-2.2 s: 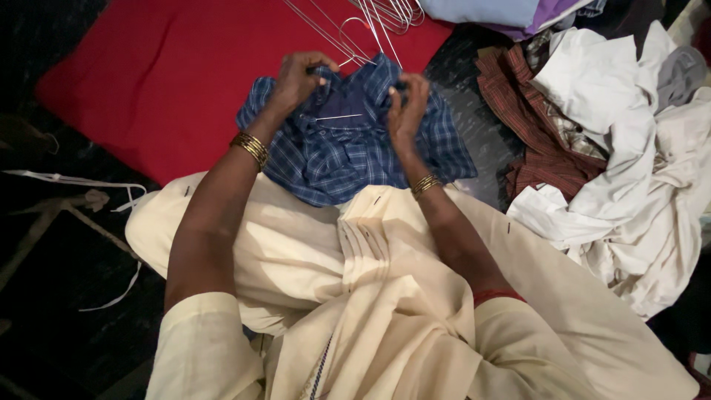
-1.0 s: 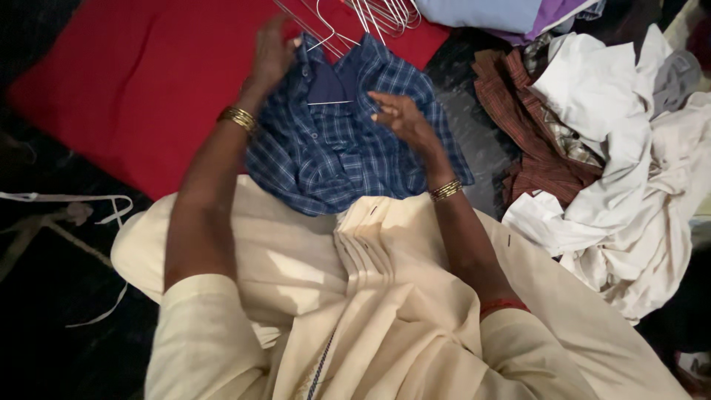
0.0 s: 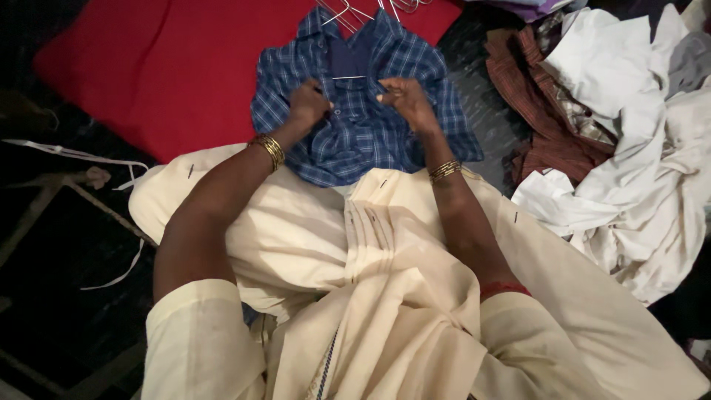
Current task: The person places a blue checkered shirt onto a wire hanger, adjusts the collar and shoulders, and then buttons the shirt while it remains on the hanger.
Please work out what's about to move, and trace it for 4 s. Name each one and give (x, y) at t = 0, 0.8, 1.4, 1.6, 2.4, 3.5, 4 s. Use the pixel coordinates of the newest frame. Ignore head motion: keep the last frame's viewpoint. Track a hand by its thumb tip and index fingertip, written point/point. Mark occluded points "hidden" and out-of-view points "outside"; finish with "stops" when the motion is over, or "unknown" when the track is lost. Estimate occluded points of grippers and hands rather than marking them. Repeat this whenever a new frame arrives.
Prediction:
left hand: (330, 106)/(320, 91) (333, 85)/(324, 68) (328, 84)/(320, 66) (330, 86)/(323, 69) (349, 71)/(347, 61) (353, 88)/(352, 80) (352, 88)/(350, 81)
right hand: (382, 100)/(382, 82) (378, 95)/(376, 90) (377, 102)/(378, 84) (377, 81)/(384, 74) (370, 75)/(373, 71) (365, 89)/(369, 91) (362, 92)/(366, 86)

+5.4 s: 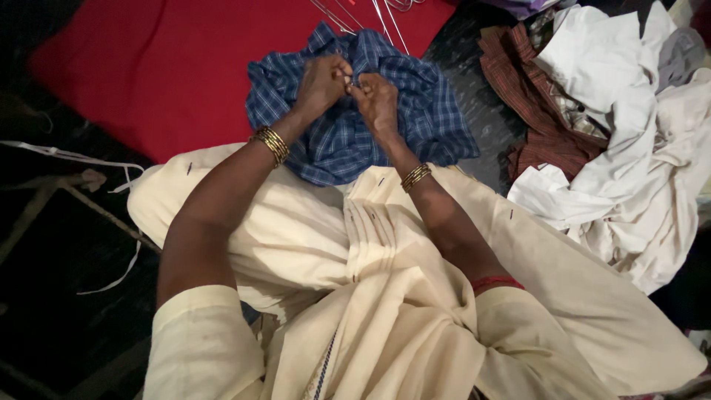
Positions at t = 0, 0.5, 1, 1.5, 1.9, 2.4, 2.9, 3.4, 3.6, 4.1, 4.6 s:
left hand: (341, 74)/(348, 73) (346, 70)/(350, 53) (355, 85)/(384, 59) (360, 72)/(356, 69) (360, 69)/(352, 71) (355, 61)/(353, 66) (354, 63)/(355, 64) (356, 67)/(356, 65) (362, 64)/(360, 63) (360, 67)/(361, 68) (355, 63)/(357, 66)
right hand: (350, 87)/(360, 81) (358, 82)/(367, 78) (365, 91)/(369, 83) (364, 83)/(366, 77) (365, 81)/(367, 74) (366, 75)/(371, 72) (368, 74)/(372, 70) stops

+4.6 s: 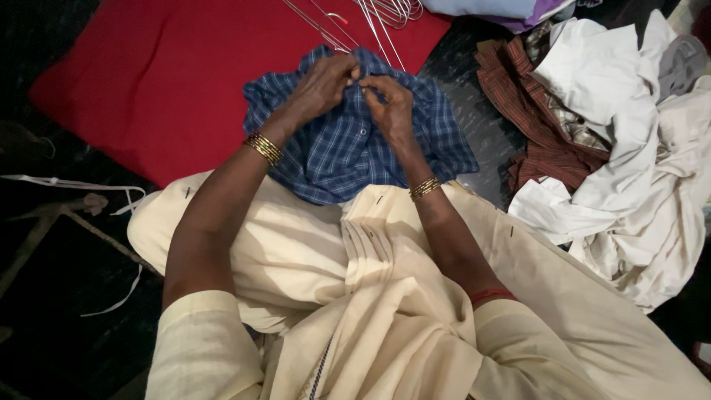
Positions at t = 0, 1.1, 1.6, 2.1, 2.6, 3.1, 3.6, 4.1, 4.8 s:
wire hanger: (343, 46) (343, 46) (343, 46) (318, 29) (326, 42) stops
left hand: (348, 77)/(351, 79) (342, 65)/(333, 76) (352, 87)/(340, 72) (341, 58)/(331, 52) (339, 106)/(329, 96) (354, 121)/(346, 110) (360, 126)/(351, 123) (355, 123)/(348, 120) (338, 113)/(338, 110)
right hand: (366, 89)/(363, 81) (345, 113)/(339, 99) (345, 119)/(338, 100) (373, 124)/(370, 110) (374, 113)/(371, 108) (363, 116)/(364, 116) (363, 115)/(363, 115) (365, 116)/(367, 111) (369, 95)/(373, 91)

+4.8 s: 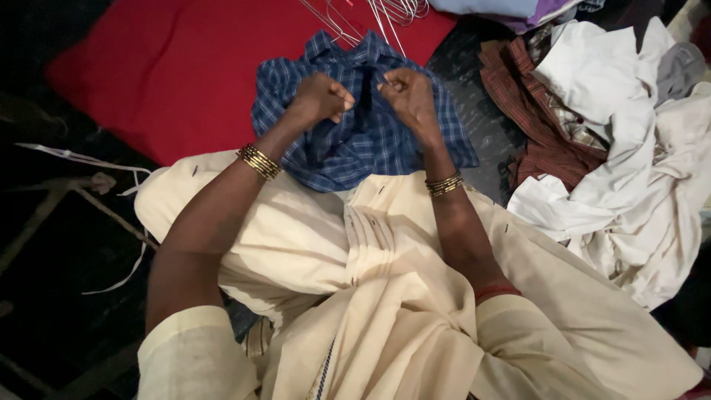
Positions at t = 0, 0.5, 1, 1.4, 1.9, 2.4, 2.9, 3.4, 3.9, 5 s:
left hand: (348, 105)/(348, 101) (354, 104)/(351, 100) (353, 98)/(348, 93) (353, 101)/(344, 94) (351, 102)/(342, 96) (348, 96)/(345, 92) (348, 90)/(350, 79) (361, 95)/(360, 88) (365, 86)/(362, 83) (368, 88)/(369, 76)
right hand: (380, 88)/(385, 84) (365, 102)/(367, 94) (364, 102)/(364, 97) (361, 103)/(361, 96) (359, 105)/(359, 99) (353, 106)/(355, 97) (358, 102)/(361, 99) (370, 97)/(375, 86) (373, 90)/(377, 80) (375, 89)/(375, 84)

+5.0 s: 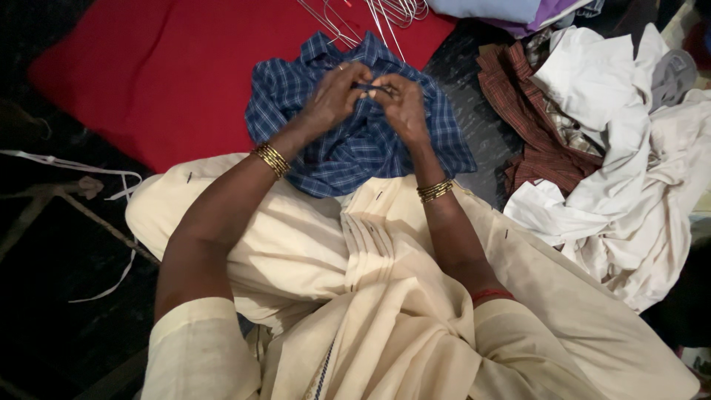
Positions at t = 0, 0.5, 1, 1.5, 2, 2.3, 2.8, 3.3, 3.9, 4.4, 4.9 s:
left hand: (365, 91)/(366, 80) (357, 86)/(361, 87) (358, 86)/(362, 83) (359, 82)/(364, 75) (353, 79)/(357, 83) (348, 83)/(354, 88) (359, 68)/(337, 72) (353, 68)/(339, 68) (346, 54)/(336, 54) (340, 52)/(331, 48) (339, 57)/(335, 54)
right hand: (372, 93)/(372, 87) (372, 94)/(370, 89) (374, 92)/(372, 86) (372, 94)/(372, 88) (375, 98)/(370, 92) (382, 98)/(374, 97) (367, 117)/(360, 112) (351, 138)/(347, 128) (385, 115)/(383, 110) (395, 111)/(393, 99) (403, 116)/(397, 107)

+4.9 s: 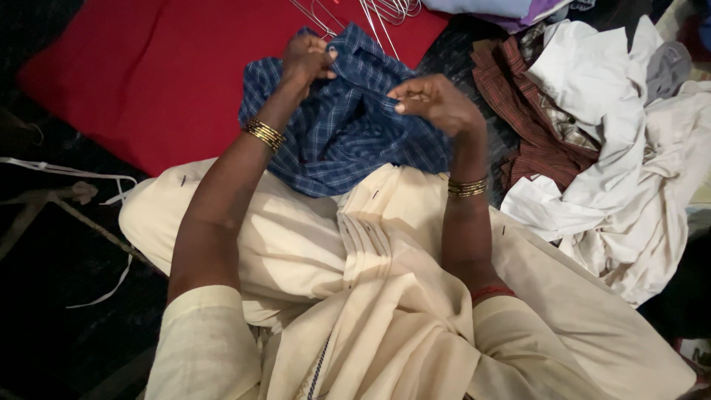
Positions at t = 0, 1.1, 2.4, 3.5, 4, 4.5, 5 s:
left hand: (332, 52)/(328, 49) (332, 116)/(340, 114) (345, 119)/(352, 81) (346, 104)/(347, 73) (359, 96)/(353, 98) (358, 95)/(351, 93) (369, 110)/(363, 95)
right hand: (397, 110)/(391, 101) (404, 102)/(396, 86) (377, 108)/(367, 94) (392, 100)/(383, 94) (400, 112)/(395, 101) (397, 109)/(393, 102) (387, 110)/(382, 106)

